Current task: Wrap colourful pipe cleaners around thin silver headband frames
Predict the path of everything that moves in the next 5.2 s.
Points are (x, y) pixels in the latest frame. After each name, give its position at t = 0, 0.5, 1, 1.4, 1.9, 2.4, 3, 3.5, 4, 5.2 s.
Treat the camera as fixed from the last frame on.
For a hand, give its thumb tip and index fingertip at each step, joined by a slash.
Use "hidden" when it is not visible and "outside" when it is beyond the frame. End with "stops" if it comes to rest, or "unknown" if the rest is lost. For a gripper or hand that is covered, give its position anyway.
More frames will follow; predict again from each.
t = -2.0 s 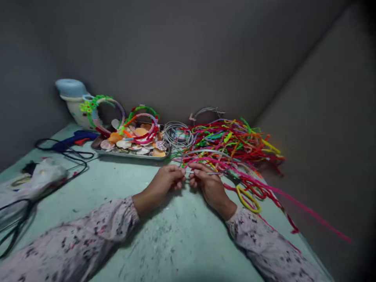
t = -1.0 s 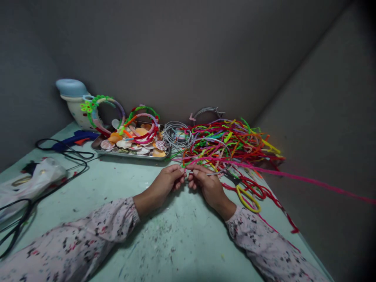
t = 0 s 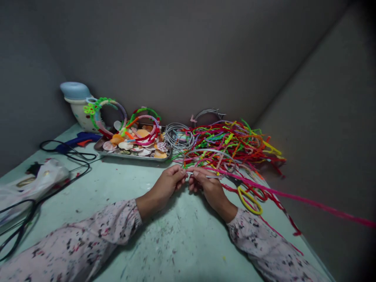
thin silver headband frame: (211, 150) (211, 155) (210, 149) (209, 147) (210, 146) (209, 147) (209, 145) (205, 141) (193, 125) (179, 113)
long pink pipe cleaner: (275, 192) (273, 190) (261, 184) (256, 175) (256, 172) (255, 172) (250, 166) (228, 149) (206, 147) (227, 142)
left hand: (189, 171)/(184, 178) (187, 170)/(184, 178) (185, 167)/(181, 176) (183, 167)/(182, 170) (186, 169)/(186, 171) (186, 169)/(182, 177) (186, 170)/(183, 179) (186, 167)/(180, 177) (179, 160)/(176, 167) (179, 161)/(177, 163)
right hand: (194, 172)/(187, 171) (193, 172)/(187, 173) (195, 169)/(190, 168) (196, 171)/(193, 167) (196, 170)/(193, 167) (196, 171)/(195, 167) (196, 170)/(195, 166) (201, 165)/(194, 165) (185, 181)/(181, 172) (187, 192)/(184, 193)

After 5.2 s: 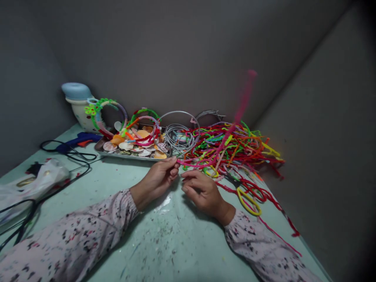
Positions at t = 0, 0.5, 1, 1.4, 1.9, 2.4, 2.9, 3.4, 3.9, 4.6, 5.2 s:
thin silver headband frame: (178, 112) (205, 135) (209, 145) (209, 148) (210, 153) (209, 153) (209, 151) (210, 154) (209, 156) (209, 160) (209, 162)
long pink pipe cleaner: (224, 141) (247, 221) (238, 214) (238, 214) (227, 198) (229, 206) (229, 204) (224, 195) (219, 187) (217, 172) (217, 166)
left hand: (177, 159)/(175, 162) (188, 171)/(183, 178) (186, 170)/(183, 177) (187, 170)/(181, 179) (186, 172)/(179, 183) (186, 174)/(186, 175) (184, 172)/(185, 171) (183, 171)/(185, 171) (183, 172)/(184, 172) (185, 171)/(182, 173) (186, 172)/(182, 174)
right hand: (185, 190)/(182, 191) (197, 172)/(193, 170) (195, 167)/(192, 178) (194, 167)/(191, 178) (192, 168)/(191, 177) (194, 164)/(192, 175) (193, 164)/(191, 174) (193, 164)/(191, 174) (193, 164)/(191, 174) (191, 167)/(190, 174) (192, 167)/(188, 176)

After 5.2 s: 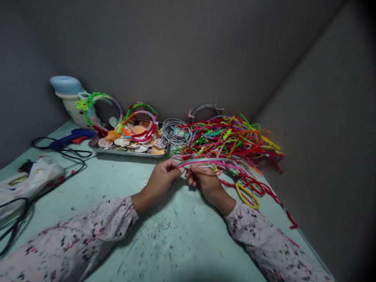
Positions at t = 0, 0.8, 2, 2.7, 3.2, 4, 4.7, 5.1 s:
thin silver headband frame: (208, 160) (206, 164) (204, 167) (205, 158) (207, 148) (208, 148) (207, 150) (207, 152)
long pink pipe cleaner: (216, 163) (223, 171) (225, 180) (220, 172) (219, 164) (218, 161) stops
left hand: (185, 169)/(181, 172) (184, 170)/(180, 173) (182, 169)/(177, 175) (183, 169)/(178, 175) (185, 168)/(181, 164) (183, 168)/(186, 166) stops

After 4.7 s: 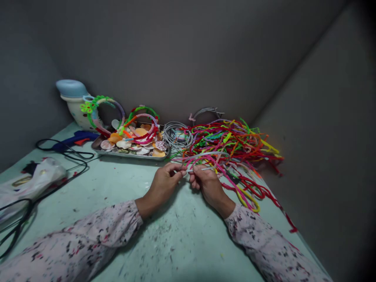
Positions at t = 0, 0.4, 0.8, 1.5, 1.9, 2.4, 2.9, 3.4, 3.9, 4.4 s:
thin silver headband frame: (208, 154) (208, 155) (208, 155) (208, 159) (207, 161) (208, 159) (208, 165) (208, 164) (209, 169) (205, 165)
long pink pipe cleaner: (217, 164) (217, 165) (217, 163) (226, 168) (228, 162) (229, 162) (228, 162) (226, 160) (225, 160) (218, 159)
left hand: (185, 171)/(187, 170) (185, 171)/(186, 168) (185, 171)/(186, 169) (185, 171)/(187, 172) (185, 172)/(186, 172) (185, 171)/(185, 174) (185, 173)/(186, 177) (187, 174)/(186, 179) (187, 173)/(187, 175) (188, 174)/(186, 180)

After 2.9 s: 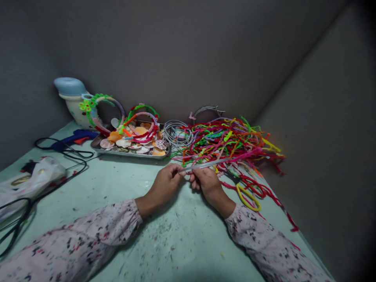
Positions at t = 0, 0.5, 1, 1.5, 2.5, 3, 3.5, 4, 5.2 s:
thin silver headband frame: (208, 164) (208, 163) (209, 168) (205, 164) (207, 163) (204, 157) (201, 154) (203, 157) (190, 147)
long pink pipe cleaner: (229, 161) (226, 158) (226, 159) (219, 158) (220, 158) (218, 157) (211, 154) (211, 166) (218, 175)
left hand: (185, 172)/(186, 176) (187, 173)/(186, 178) (188, 172)/(187, 174) (188, 173)/(186, 179) (188, 171)/(187, 178) (187, 169)/(182, 179) (183, 164)/(181, 170) (187, 168)/(184, 176) (188, 170)/(183, 176)
right hand: (192, 165)/(190, 179) (192, 165)/(192, 178) (197, 162)/(194, 176) (196, 163)/(194, 177) (198, 162)/(195, 175) (196, 163)/(195, 174) (194, 164)/(190, 162) (205, 160)/(202, 156) (195, 169)/(192, 165)

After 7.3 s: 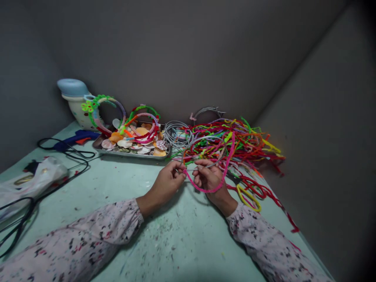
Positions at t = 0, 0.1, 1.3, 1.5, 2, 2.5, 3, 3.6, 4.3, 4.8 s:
thin silver headband frame: (204, 138) (204, 138) (206, 142) (207, 144) (207, 148) (208, 152) (208, 157) (208, 170) (207, 170) (207, 165)
long pink pipe cleaner: (221, 185) (221, 185) (219, 185) (218, 184) (217, 179) (216, 172) (212, 165) (208, 161) (207, 161) (216, 169)
left hand: (187, 175)/(186, 170) (187, 175)/(186, 170) (187, 172)/(184, 172) (187, 172)/(184, 172) (187, 172)/(183, 172) (187, 172)/(182, 173) (187, 172)/(182, 173) (187, 175)/(182, 175) (188, 172)/(184, 173) (187, 171)/(181, 177)
right hand: (199, 165)/(197, 163) (198, 165)/(196, 163) (198, 166)/(194, 164) (198, 167)/(194, 164) (197, 167)/(193, 164) (196, 168)/(192, 165) (195, 168)/(195, 177) (195, 170)/(190, 169) (195, 169)/(191, 168) (195, 168)/(191, 173)

